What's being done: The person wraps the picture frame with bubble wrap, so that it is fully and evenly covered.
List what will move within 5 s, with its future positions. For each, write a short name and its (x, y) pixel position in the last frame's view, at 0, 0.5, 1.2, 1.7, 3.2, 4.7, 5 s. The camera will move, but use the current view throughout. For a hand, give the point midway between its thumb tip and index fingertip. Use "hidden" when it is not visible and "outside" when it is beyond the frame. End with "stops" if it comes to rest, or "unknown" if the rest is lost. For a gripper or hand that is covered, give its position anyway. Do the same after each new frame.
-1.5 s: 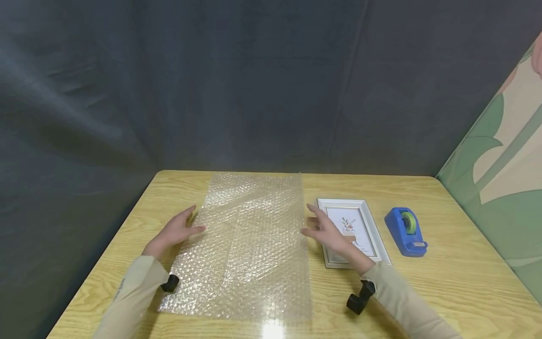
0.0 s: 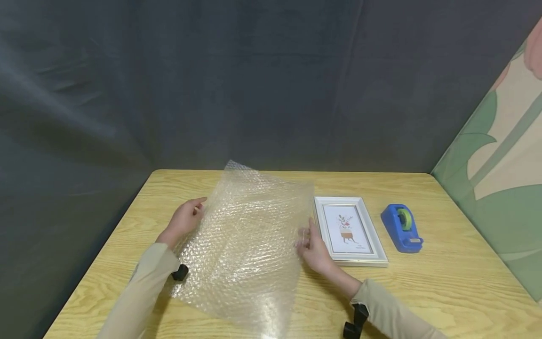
clear bubble wrap sheet: (250, 239) (255, 240) (252, 240) (252, 240) (259, 242) (265, 244) (265, 244)
left hand: (211, 205) (211, 206) (195, 224) (188, 237) (188, 238) (329, 207) (342, 215)
right hand: (310, 232) (312, 233) (313, 220) (313, 224) (316, 228) (377, 204) (377, 208)

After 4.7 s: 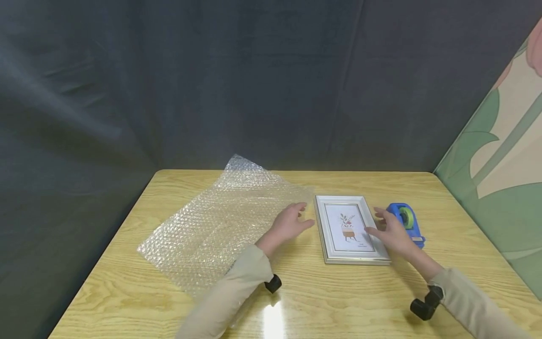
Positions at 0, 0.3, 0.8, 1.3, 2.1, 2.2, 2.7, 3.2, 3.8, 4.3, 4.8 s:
white picture frame: (351, 229) (351, 229) (350, 229) (350, 229) (348, 218) (345, 217) (315, 207) (276, 206) (247, 208) (240, 215) (237, 218)
left hand: (316, 211) (332, 223) (334, 227) (333, 230) (329, 217) (326, 215) (294, 209) (256, 207) (228, 211) (223, 216) (221, 218)
right hand: (376, 218) (376, 222) (379, 226) (381, 228) (383, 220) (379, 218) (347, 207) (307, 203) (279, 209) (270, 215) (266, 218)

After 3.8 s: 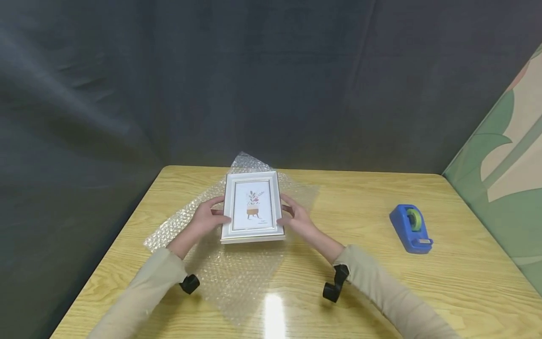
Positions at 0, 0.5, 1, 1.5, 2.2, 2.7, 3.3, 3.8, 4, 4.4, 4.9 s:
clear bubble wrap sheet: (236, 235) (236, 235) (236, 235) (236, 235) (236, 235) (236, 235) (236, 235) (236, 235) (236, 235) (238, 231) (229, 227)
white picture frame: (252, 206) (245, 213) stops
left hand: (234, 208) (228, 213) (226, 216) (227, 218) (227, 231) (229, 228) (229, 228) (226, 220) (227, 215) stops
right hand: (285, 207) (275, 213) (271, 216) (270, 219) (271, 233) (270, 231) (271, 231) (270, 243) (270, 267) (267, 279) (263, 271)

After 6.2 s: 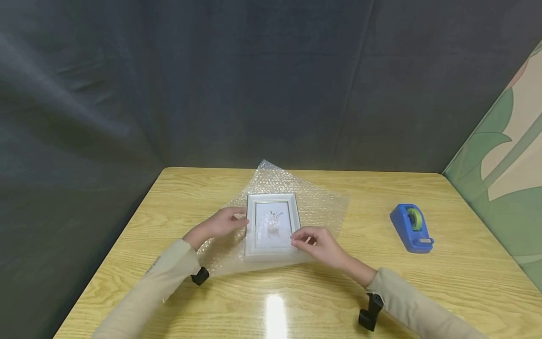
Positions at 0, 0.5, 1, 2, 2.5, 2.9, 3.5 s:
clear bubble wrap sheet: (268, 229) (268, 228) (269, 227) (274, 229) (279, 231) stops
white picture frame: (274, 225) (274, 225) (274, 225) (279, 229) (283, 230) stops
left hand: (253, 215) (252, 209) (260, 222) (264, 227) (267, 229) stops
right hand: (298, 242) (299, 228) (300, 232) (308, 230) (310, 203) (307, 182) (307, 181)

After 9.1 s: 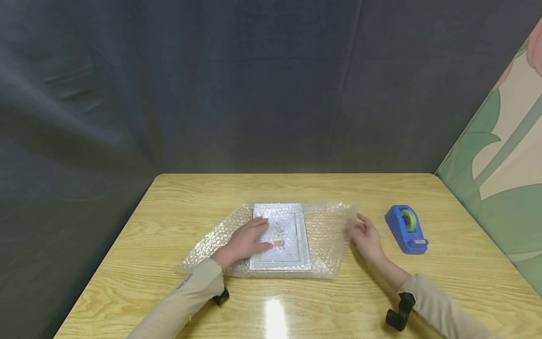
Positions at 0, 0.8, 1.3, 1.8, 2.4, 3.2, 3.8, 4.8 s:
right hand: (359, 220) (332, 205) (304, 211) (294, 220) (288, 227) (285, 232) (306, 228) (297, 224)

